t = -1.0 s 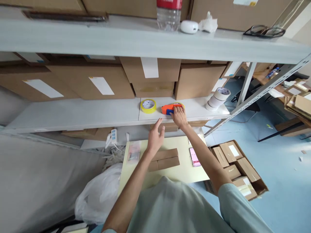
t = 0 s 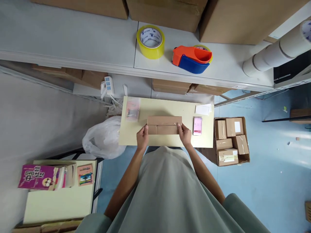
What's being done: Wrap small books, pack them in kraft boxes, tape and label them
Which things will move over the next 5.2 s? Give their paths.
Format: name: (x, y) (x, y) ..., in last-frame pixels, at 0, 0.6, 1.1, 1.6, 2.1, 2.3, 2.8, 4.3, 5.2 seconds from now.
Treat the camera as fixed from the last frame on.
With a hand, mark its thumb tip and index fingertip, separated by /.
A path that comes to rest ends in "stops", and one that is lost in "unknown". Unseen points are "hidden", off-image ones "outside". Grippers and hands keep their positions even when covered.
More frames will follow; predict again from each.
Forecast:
small kraft box: (164, 125) (170, 114) (169, 120) (170, 113) (169, 121) (168, 120) (168, 119) (168, 122) (159, 118)
left hand: (147, 125)/(151, 126) (152, 128)/(154, 124) (153, 129)/(153, 123) (150, 115)/(148, 109) (153, 118)/(153, 117) (152, 116)/(152, 115) (151, 113)/(150, 115) (167, 131)/(172, 128) (148, 115)/(148, 108)
right hand: (178, 123)/(177, 126) (183, 127)/(182, 124) (185, 129)/(183, 126) (188, 118)/(184, 117) (181, 120)/(181, 122) (182, 117)/(182, 122) (186, 118)/(183, 122) (163, 114)/(167, 113) (166, 108)/(171, 103)

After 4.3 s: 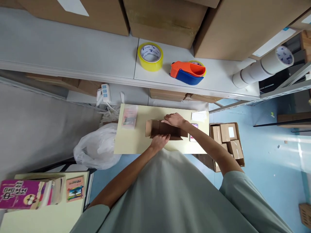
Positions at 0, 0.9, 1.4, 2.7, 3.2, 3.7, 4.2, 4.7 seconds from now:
small plastic-wrapped book: (130, 117) (130, 117) (129, 115) (178, 126) (175, 129) (173, 129) stops
left hand: (165, 139)/(170, 135) (146, 123)/(146, 116) (134, 119)/(124, 118) (160, 125)/(163, 126) (159, 128)/(162, 125) (150, 128)/(146, 121) (162, 137)/(158, 122) (162, 135)/(158, 121)
right hand: (161, 122)/(165, 121) (164, 116)/(169, 111) (170, 135)/(172, 132) (179, 129)/(180, 124) (179, 128)/(176, 126) (187, 131)/(186, 130) (175, 133)/(175, 131) (174, 137)/(177, 135)

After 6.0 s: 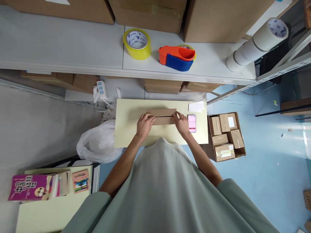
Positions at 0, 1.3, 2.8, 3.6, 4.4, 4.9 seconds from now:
orange and blue tape dispenser: (177, 57) (177, 57) (177, 57) (177, 57) (171, 100) (171, 113)
left hand: (154, 119)/(156, 118) (151, 123)/(150, 121) (151, 120)/(150, 120) (144, 80)/(148, 75) (142, 105)/(145, 99) (148, 114)/(153, 109)
right hand: (175, 118)/(172, 115) (175, 122)/(178, 124) (174, 119)/(178, 121) (177, 72)/(184, 58) (167, 107)/(173, 104) (169, 121)/(173, 116)

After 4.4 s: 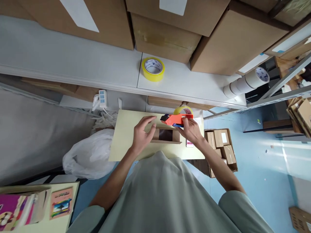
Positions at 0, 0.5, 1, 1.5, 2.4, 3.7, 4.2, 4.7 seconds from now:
orange and blue tape dispenser: (178, 118) (178, 131) (177, 138) (182, 148) (172, 136) (168, 140) (165, 140) (178, 139)
left hand: (155, 123)/(158, 118) (161, 132)/(166, 129) (167, 136)/(166, 137) (168, 139)/(167, 141) (147, 131)/(146, 134) (161, 141)/(159, 127) (158, 138)/(160, 133) (160, 140)/(162, 133)
right hand: (174, 125)/(179, 122) (176, 138)/(179, 134) (176, 147)/(179, 138) (183, 152)/(191, 150) (163, 136)/(175, 139) (156, 139)/(167, 140) (152, 140)/(165, 140) (168, 140)/(180, 140)

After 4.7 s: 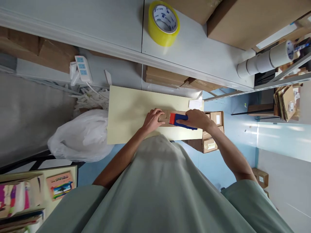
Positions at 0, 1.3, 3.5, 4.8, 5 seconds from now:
small kraft box: (171, 118) (172, 118) (157, 113) (154, 119) (155, 119)
orange and blue tape dispenser: (183, 121) (192, 119) (179, 120) (181, 132) (182, 130)
left hand: (163, 122)/(164, 115) (175, 126)/(167, 112) (142, 124)/(143, 127) (169, 117)/(165, 108) (170, 116)/(167, 107)
right hand: (176, 121)/(187, 122) (189, 120)/(191, 118) (180, 119)/(177, 123) (179, 138)/(180, 133) (180, 136)/(181, 131)

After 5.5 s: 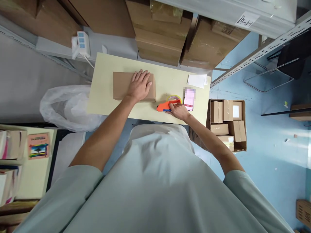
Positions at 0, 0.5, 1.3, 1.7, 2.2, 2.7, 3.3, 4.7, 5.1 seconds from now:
orange and blue tape dispenser: (170, 105) (167, 104) (161, 108) (157, 109) (170, 92) (169, 92) (146, 109) (159, 104) (167, 102)
left hand: (151, 82)/(150, 73) (151, 83)/(151, 72) (154, 90)/(159, 82) (152, 92)/(156, 89) (151, 92)/(155, 89) (136, 70)/(130, 65) (148, 84)/(149, 81) (153, 89)/(155, 85) (152, 96)/(154, 91)
right hand: (164, 112)/(169, 106) (163, 109)/(168, 104) (157, 114)/(162, 108) (153, 114)/(155, 111) (167, 95)/(170, 92) (167, 96)/(167, 91) (148, 112)/(144, 113) (162, 107)/(157, 105) (170, 106)/(166, 104)

